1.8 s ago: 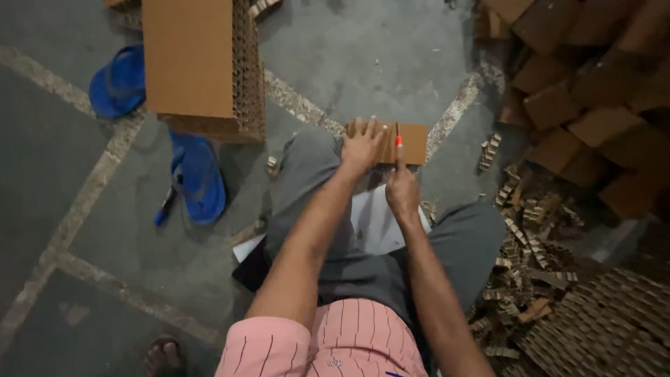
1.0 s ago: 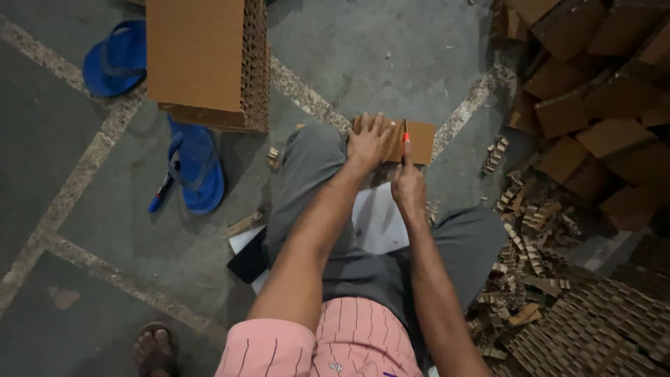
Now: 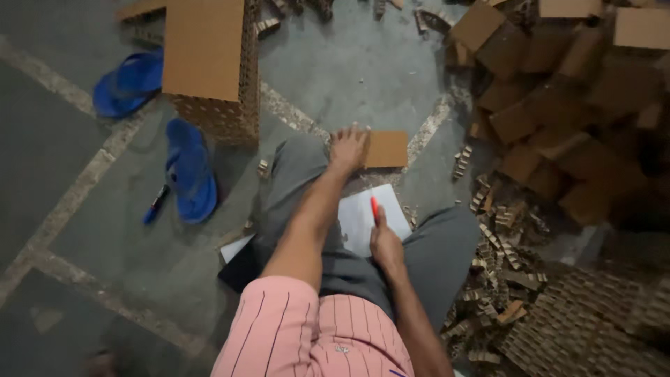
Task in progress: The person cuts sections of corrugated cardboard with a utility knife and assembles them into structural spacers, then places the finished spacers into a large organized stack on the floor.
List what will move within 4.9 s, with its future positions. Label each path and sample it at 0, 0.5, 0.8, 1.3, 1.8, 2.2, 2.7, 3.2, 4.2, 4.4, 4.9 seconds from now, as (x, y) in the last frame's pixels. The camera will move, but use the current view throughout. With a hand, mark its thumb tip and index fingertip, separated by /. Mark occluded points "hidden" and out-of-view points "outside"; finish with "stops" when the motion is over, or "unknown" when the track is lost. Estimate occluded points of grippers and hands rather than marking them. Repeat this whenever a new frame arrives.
orange utility knife: (375, 208) (367, 228) stops
honeycomb cardboard piece: (373, 149) (399, 185) (408, 185) (402, 193) (383, 207) (384, 207) (386, 207) (394, 193) (544, 6) (544, 6) hidden
folded cardboard spacer: hidden hidden hidden hidden hidden hidden hidden (434, 97) (434, 97) (440, 89) (492, 89)
left hand: (362, 166)/(366, 132) (385, 208)/(379, 188) (383, 217)/(388, 195) (390, 222)/(395, 204) (388, 222)/(395, 207) (394, 226)/(401, 205) (391, 222)/(401, 205) (393, 209)/(402, 196) (391, 174)/(388, 153) (389, 174)/(386, 155) (387, 166)/(380, 153)
right hand: (374, 228)/(380, 204) (398, 198)/(404, 186) (421, 203)/(410, 187) (418, 199)/(406, 192) (420, 200)/(414, 199) (400, 210)/(408, 203) (442, 197)/(436, 198) (427, 198)/(415, 205) (417, 141)/(433, 124) (407, 108)/(419, 81) (540, 79)/(541, 69)

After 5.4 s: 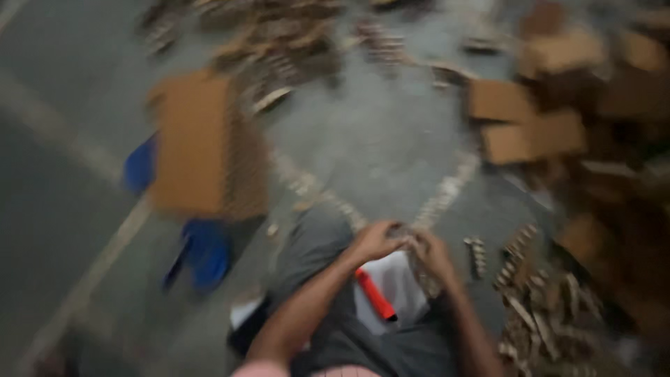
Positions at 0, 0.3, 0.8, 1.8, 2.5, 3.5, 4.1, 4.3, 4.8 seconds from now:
orange utility knife: (376, 296) (370, 305) (371, 297) (423, 293) (423, 299) (365, 240) (351, 238) (355, 254) (371, 321)
honeycomb cardboard piece: (193, 145) (193, 145) (183, 171) (408, 254) (370, 229) (377, 228) stops
left hand: (406, 242)/(401, 222) (381, 257)/(381, 235) (239, 213)/(171, 167) (387, 236)/(370, 218) (359, 253)/(373, 225) (368, 231)/(375, 209) (369, 230)/(375, 209) (370, 230)/(376, 209) (372, 239)/(373, 210)
right hand: (414, 242)/(416, 231) (371, 324)/(382, 302) (368, 310)/(382, 298) (417, 292)/(415, 292) (414, 298)/(421, 285) (379, 257)/(387, 233) (381, 248)/(382, 223) (381, 266)/(384, 242) (379, 316)/(386, 294)

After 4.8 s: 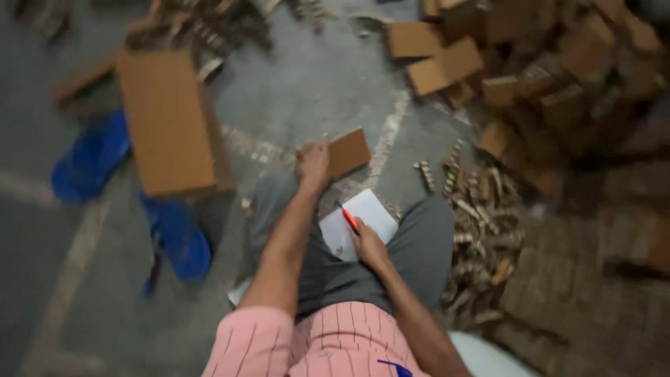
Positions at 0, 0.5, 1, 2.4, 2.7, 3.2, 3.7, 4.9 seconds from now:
orange utility knife: (351, 221) (400, 244) (400, 244) (400, 244) (400, 244) (400, 244) (400, 244) (383, 218)
honeycomb cardboard piece: (337, 156) (364, 202) (365, 203) (363, 239) (353, 225) (360, 218) hidden hidden
left hand: (333, 170)/(327, 143) (350, 204)/(342, 197) (365, 232)/(354, 209) (369, 255)/(370, 237) (349, 253)/(349, 236) (351, 233)/(348, 217) (296, 172)/(285, 156) outside
right hand: (356, 235)/(358, 214) (369, 206)/(369, 194) (374, 201)/(365, 197) (383, 222)/(381, 221) (456, 204)/(467, 198) (383, 195)/(375, 190) (435, 134)/(441, 126) (362, 224)/(369, 210)

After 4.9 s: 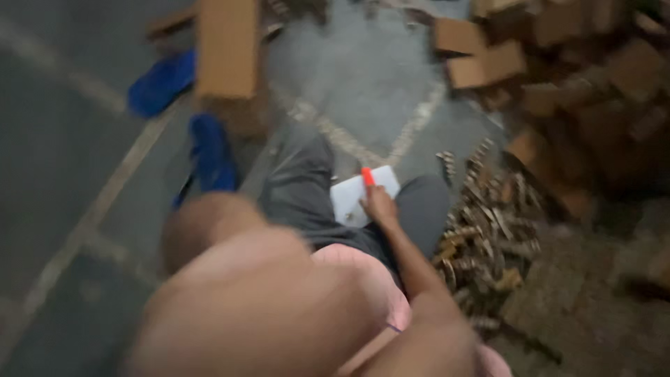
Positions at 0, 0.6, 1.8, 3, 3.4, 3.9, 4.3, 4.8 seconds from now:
orange utility knife: (368, 179) (369, 173) (368, 107) hidden (419, 131) (439, 149) (413, 160) (391, 146)
left hand: (452, 353)/(466, 282) (253, 39)/(211, 0) (169, 187)/(142, 204) (155, 178)/(124, 181) (183, 173)/(149, 173) (341, 147)/(335, 125) (319, 119)/(324, 117) (308, 120)/(332, 120)
right hand: (362, 204)/(372, 194) (368, 194)/(376, 185) (385, 149)/(394, 152) unknown

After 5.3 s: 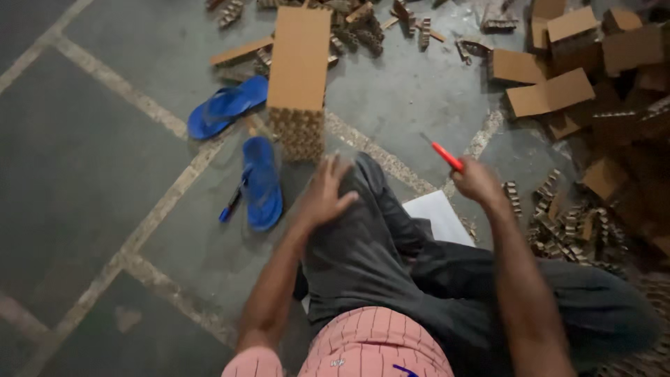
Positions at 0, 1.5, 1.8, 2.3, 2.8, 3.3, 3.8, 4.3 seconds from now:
orange utility knife: (447, 157) (425, 167) (472, 170) (479, 185) (464, 182) (429, 148) (418, 136) (436, 143)
honeycomb cardboard piece: (299, 58) (362, 23) (416, 139) (371, 177) stops
left hand: (354, 197)/(349, 164) (365, 92)/(343, 41) (379, 147)/(371, 126) (394, 161)/(390, 161) (392, 158)/(404, 160) (332, 197)/(348, 193) (287, 207)/(300, 196) (275, 230)/(285, 217)
right hand: (454, 174)/(457, 168) (430, 180)/(434, 177) (467, 184)/(473, 181) (477, 199)/(483, 195) (464, 197)/(468, 193) (429, 160)/(434, 155) (422, 148)/(427, 142) (435, 154)/(439, 148)

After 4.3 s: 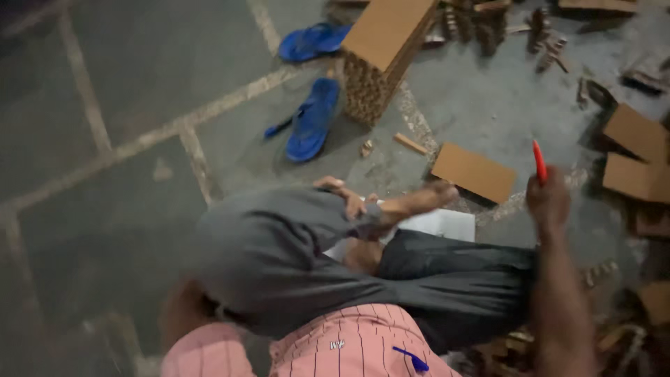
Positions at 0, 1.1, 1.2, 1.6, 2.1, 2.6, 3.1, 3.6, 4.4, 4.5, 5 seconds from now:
orange utility knife: (540, 163) (501, 185) (500, 196) (515, 204) (490, 224) (484, 225) (488, 226) (500, 218) (479, 172) stops
honeycomb cardboard piece: (473, 173) (473, 173) (473, 173) (473, 173) (473, 173) (473, 173) (473, 173) (458, 168) (467, 184) stops
left hand: (344, 156)/(356, 152) (321, 191)/(331, 190) (328, 181)/(338, 187) (310, 197)/(307, 196) (296, 198)/(297, 193) (301, 234)/(303, 240) (321, 243)/(316, 252) (441, 166)/(446, 150) (450, 187)/(467, 157) stops
right hand: (532, 172)/(539, 169) (497, 193)/(502, 189) (494, 200)/(502, 196) (502, 207)/(515, 204) (486, 232)/(493, 229) (477, 230)/(484, 226) (482, 228)/(489, 227) (487, 223)/(500, 219) (468, 198)/(483, 172) (468, 195)/(482, 169) (469, 192)/(483, 169)

